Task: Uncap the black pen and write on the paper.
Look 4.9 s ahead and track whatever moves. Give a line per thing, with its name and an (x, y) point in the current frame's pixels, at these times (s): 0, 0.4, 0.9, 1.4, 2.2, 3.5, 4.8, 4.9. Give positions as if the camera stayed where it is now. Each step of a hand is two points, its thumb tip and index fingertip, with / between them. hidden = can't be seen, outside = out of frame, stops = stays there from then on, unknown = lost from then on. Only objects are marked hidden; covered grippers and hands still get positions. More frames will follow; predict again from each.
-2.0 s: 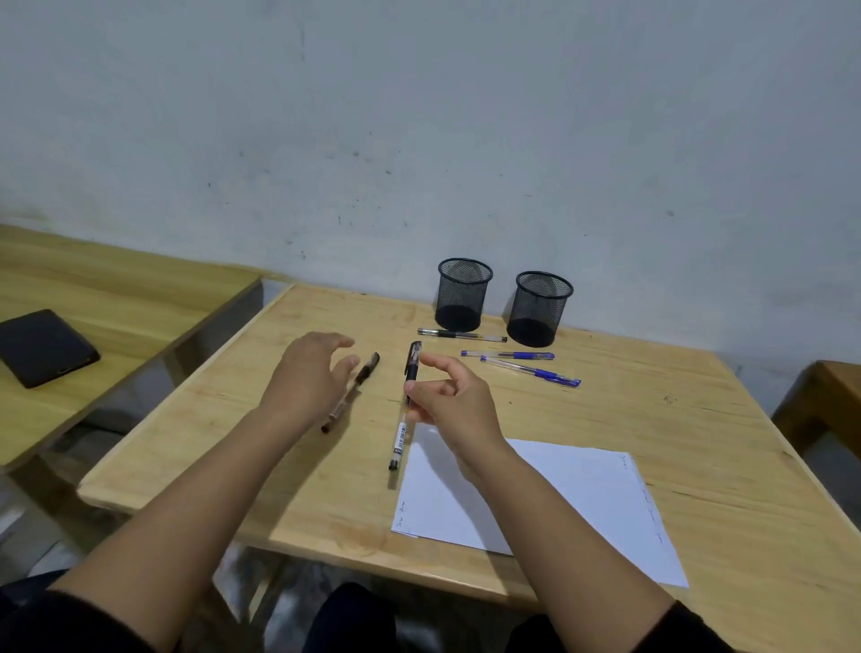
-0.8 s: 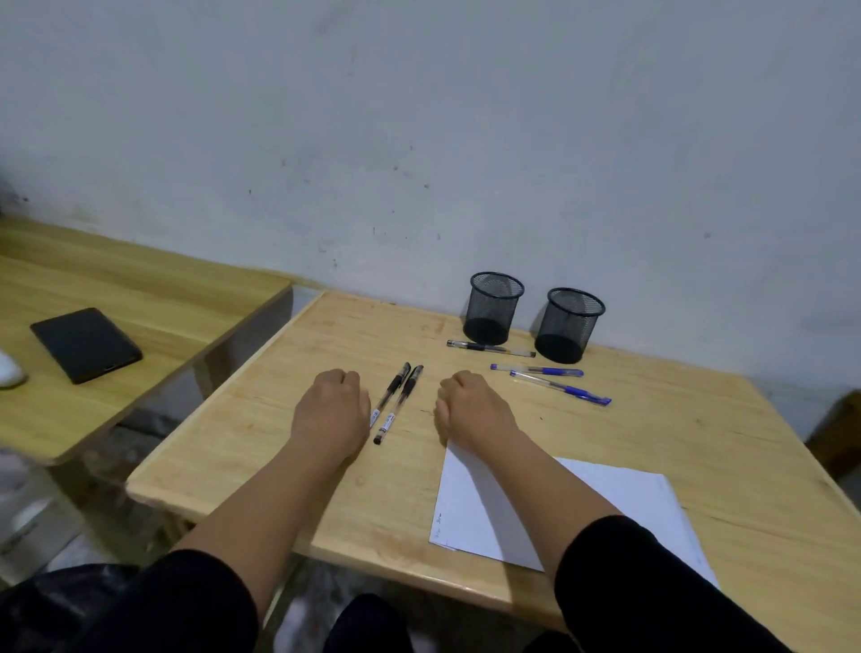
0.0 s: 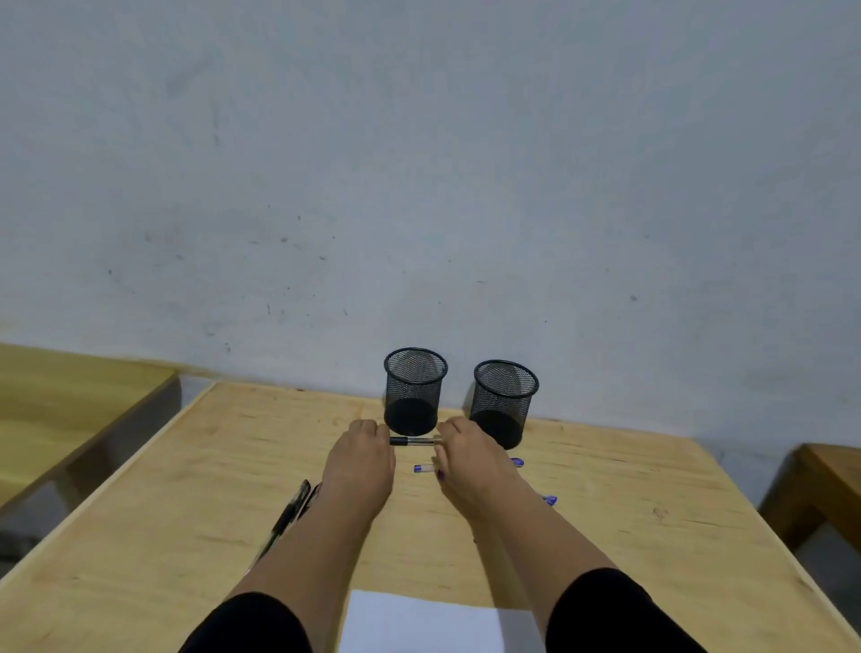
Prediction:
black gel pen: (420, 440) (413, 443) (434, 451) (559, 528) (511, 628) outside (455, 620) (481, 613)
black pen cap: hidden hidden (383, 458) (349, 518) (391, 570) stops
left hand: (392, 438)/(387, 431) (380, 441)/(385, 426) (376, 448)/(396, 448) (334, 507)/(358, 504) outside/(366, 638) outside outside outside/(349, 616)
right hand: (437, 443)/(434, 421) (435, 434)/(434, 433) (448, 449)/(454, 454) (516, 506)/(521, 533) (446, 638)/(436, 638) outside (389, 645)/(380, 650) (414, 624)/(401, 618)

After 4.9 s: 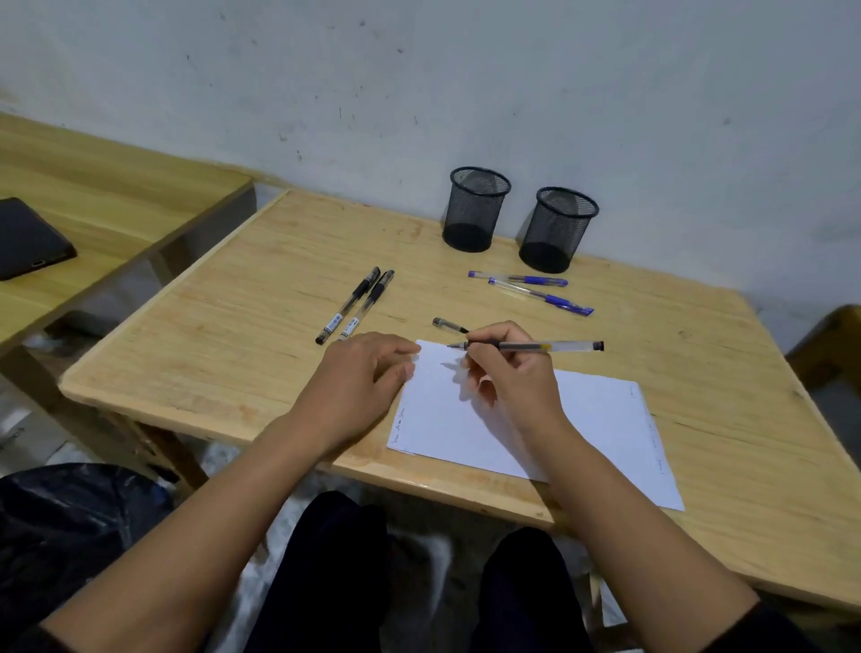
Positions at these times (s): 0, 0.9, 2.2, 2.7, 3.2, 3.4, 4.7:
black gel pen: (526, 346) (603, 302) (490, 337) (400, 297) (363, 305) (361, 311) (384, 313)
black pen cap: (449, 324) (495, 306) (456, 276) (414, 242) (392, 269) (392, 283) (394, 288)
left hand: (414, 361)/(420, 343) (491, 309)/(505, 301) (457, 257)/(478, 251) (419, 219)/(433, 208) (315, 293)/(312, 281) (315, 290)/(313, 277) (535, 302)/(535, 278)
right hand: (472, 347)/(462, 343) (535, 307)/(538, 310) (461, 309)/(472, 297) (408, 266)/(420, 244) (385, 286)/(393, 264) (387, 293)/(393, 277) (573, 302)/(577, 283)

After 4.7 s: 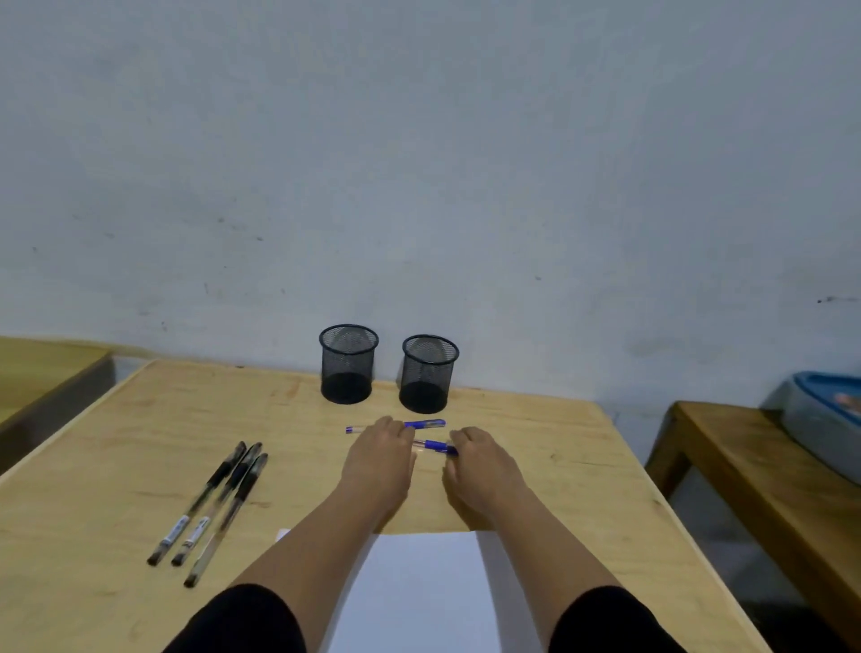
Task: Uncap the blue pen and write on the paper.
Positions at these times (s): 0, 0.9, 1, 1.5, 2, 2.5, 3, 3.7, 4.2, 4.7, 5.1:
blue gel pen: (422, 444) (435, 449) (431, 470) (373, 460) (424, 456) (465, 471) (435, 497) (332, 528) (325, 539) stops
blue pen cap: hidden (476, 415) (456, 414) (311, 457) (354, 457) (344, 495) (341, 502) stops
left hand: (412, 451)/(411, 425) (425, 437)/(429, 432) (416, 415)/(421, 405) (311, 441)/(321, 445) (361, 453)/(367, 459) (339, 499)/(344, 496) (293, 532)/(308, 524) (253, 609)/(265, 582) stops
right hand: (446, 448)/(450, 425) (454, 424)/(448, 427) (442, 427)/(434, 434) (392, 470)/(379, 462) (387, 451)/(384, 467) (426, 460)/(418, 470) (391, 496)/(380, 500) (285, 580)/(282, 594) (274, 592)/(275, 606) stops

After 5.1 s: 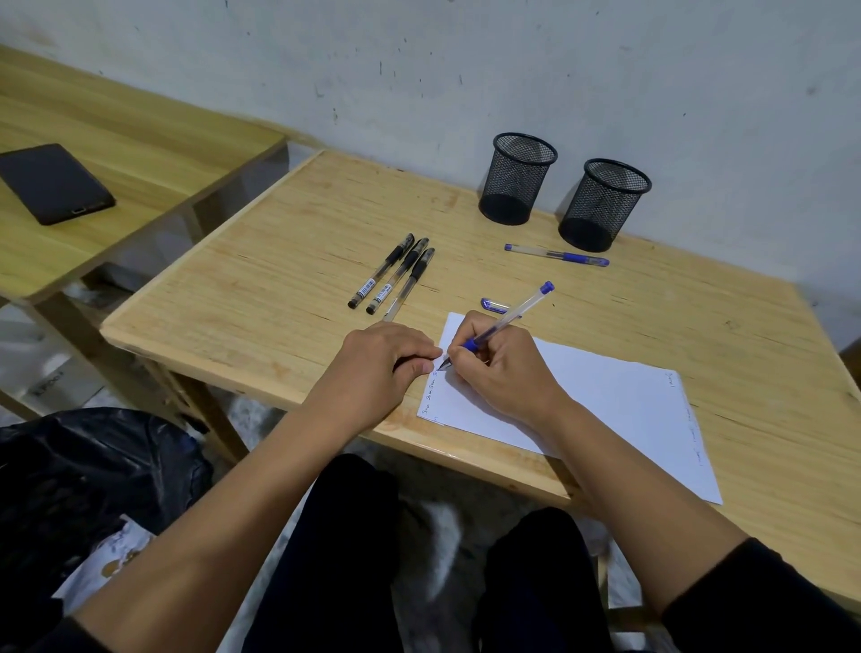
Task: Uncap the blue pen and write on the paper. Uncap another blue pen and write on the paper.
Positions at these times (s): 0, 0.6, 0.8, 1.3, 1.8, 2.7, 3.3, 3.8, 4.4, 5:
blue gel pen: (496, 326) (602, 305) (656, 317) (655, 309) (649, 297) (560, 272) (576, 299) (580, 308) (568, 317) (568, 317)
blue pen cap: (496, 306) (496, 306) (496, 306) (530, 297) (555, 292) (503, 240) (582, 234) (592, 267) (577, 273) (577, 273)
left hand: (431, 359)/(440, 345) (465, 314)/(475, 296) (499, 298)/(505, 282) (531, 296)/(538, 291) (566, 300)/(575, 290) (508, 241)/(527, 232) (566, 232)/(567, 200) (536, 292)/(524, 269) (540, 273)/(529, 250) (541, 247)/(543, 234)
right hand: (452, 351)/(450, 363) (545, 302)/(540, 308) (594, 307)/(592, 314) (597, 298)/(602, 300) (588, 287)/(596, 294) (594, 274)/(587, 282) (570, 287)/(580, 270) (586, 293)/(589, 288) (613, 277)/(611, 265) (597, 258)/(591, 248)

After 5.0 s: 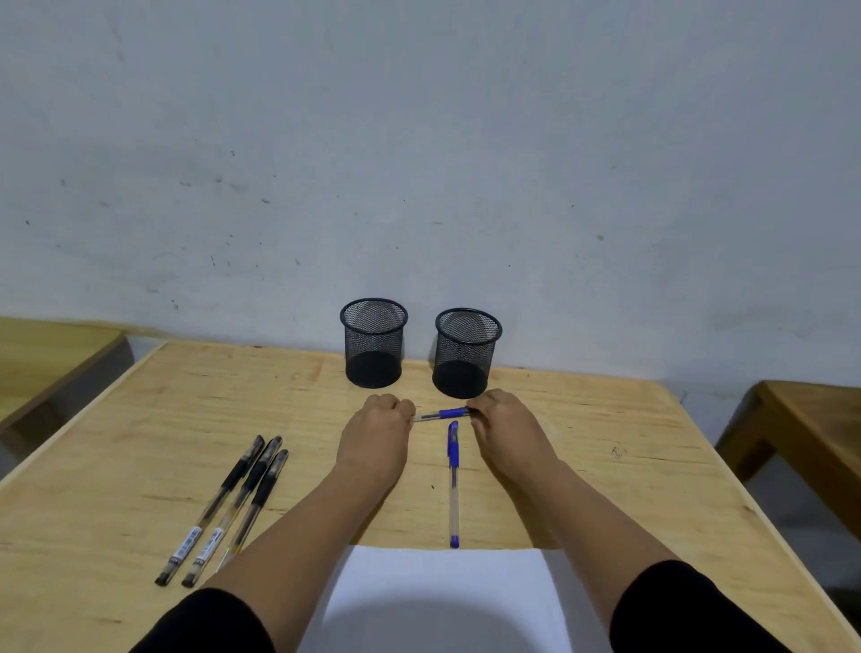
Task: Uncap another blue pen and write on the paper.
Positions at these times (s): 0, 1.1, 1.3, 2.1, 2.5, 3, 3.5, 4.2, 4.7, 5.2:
blue gel pen: (433, 416) (434, 491) (412, 522) (441, 521) (474, 518) (594, 493) (519, 509) (339, 575) (321, 588) (323, 589)
blue pen cap: (471, 411) (405, 395) (366, 452) (363, 482) (390, 472) (307, 445) (366, 501) (335, 524) stops
left hand: (410, 413)/(412, 395) (394, 404)/(394, 366) (366, 427)/(382, 424) (377, 468)/(387, 467) (406, 461)/(415, 462) (313, 442)/(319, 439) (365, 492)/(373, 493) (276, 647)/(286, 606) (276, 647)/(288, 596) (276, 647)/(289, 594)
right hand: (472, 409)/(466, 396) (419, 436)/(417, 454) (399, 470)/(395, 487) (403, 471)/(399, 488) (432, 469)/(429, 481) (540, 444)/(542, 463) (475, 466)/(471, 480) (314, 578)/(306, 596) (303, 599)/(295, 618) (301, 606)/(297, 623)

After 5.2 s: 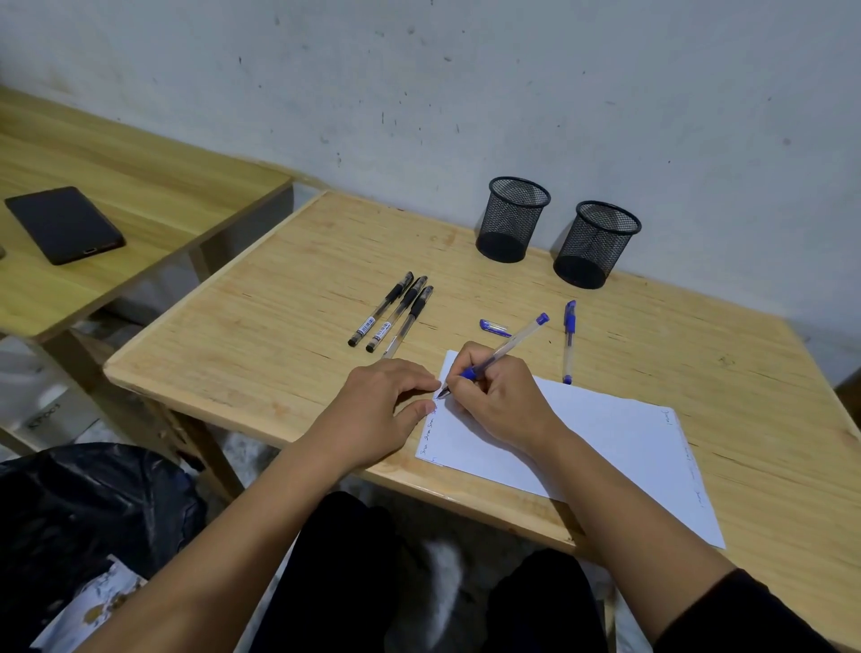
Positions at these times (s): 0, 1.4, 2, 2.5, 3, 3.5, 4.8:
blue gel pen: (494, 354) (553, 337) (656, 352) (642, 331) (627, 338) (572, 327) (578, 348)
blue pen cap: (494, 327) (494, 327) (505, 332) (552, 324) (558, 331) (515, 303) (585, 309)
left hand: (434, 401)/(441, 375) (441, 370)/(450, 352) (499, 329)/(501, 329) (540, 325)/(546, 318) (549, 328)/(561, 331) (517, 305)/(533, 302) (544, 328)/(539, 308)
right hand: (452, 382)/(447, 392) (501, 336)/(496, 344) (603, 331)/(598, 333) (596, 319)/(600, 327) (579, 323)/(586, 337) (593, 335)/(590, 325) (580, 345)/(587, 331)

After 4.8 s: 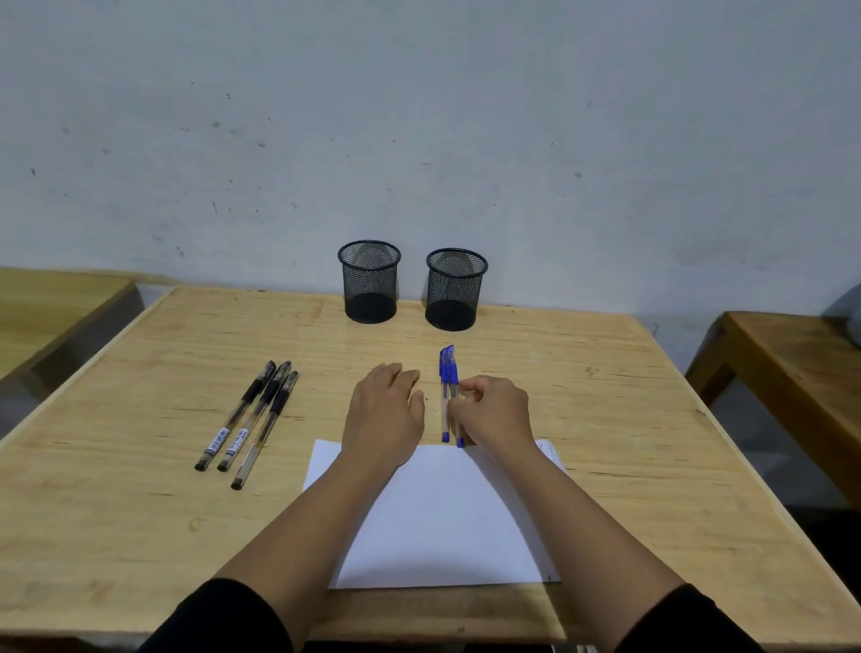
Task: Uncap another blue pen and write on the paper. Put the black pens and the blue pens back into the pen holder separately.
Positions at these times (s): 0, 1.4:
blue gel pen: (455, 397) (448, 371)
left hand: (417, 386)/(411, 364) (305, 386)/(276, 352)
right hand: (454, 396)/(461, 377) (429, 377)/(460, 344)

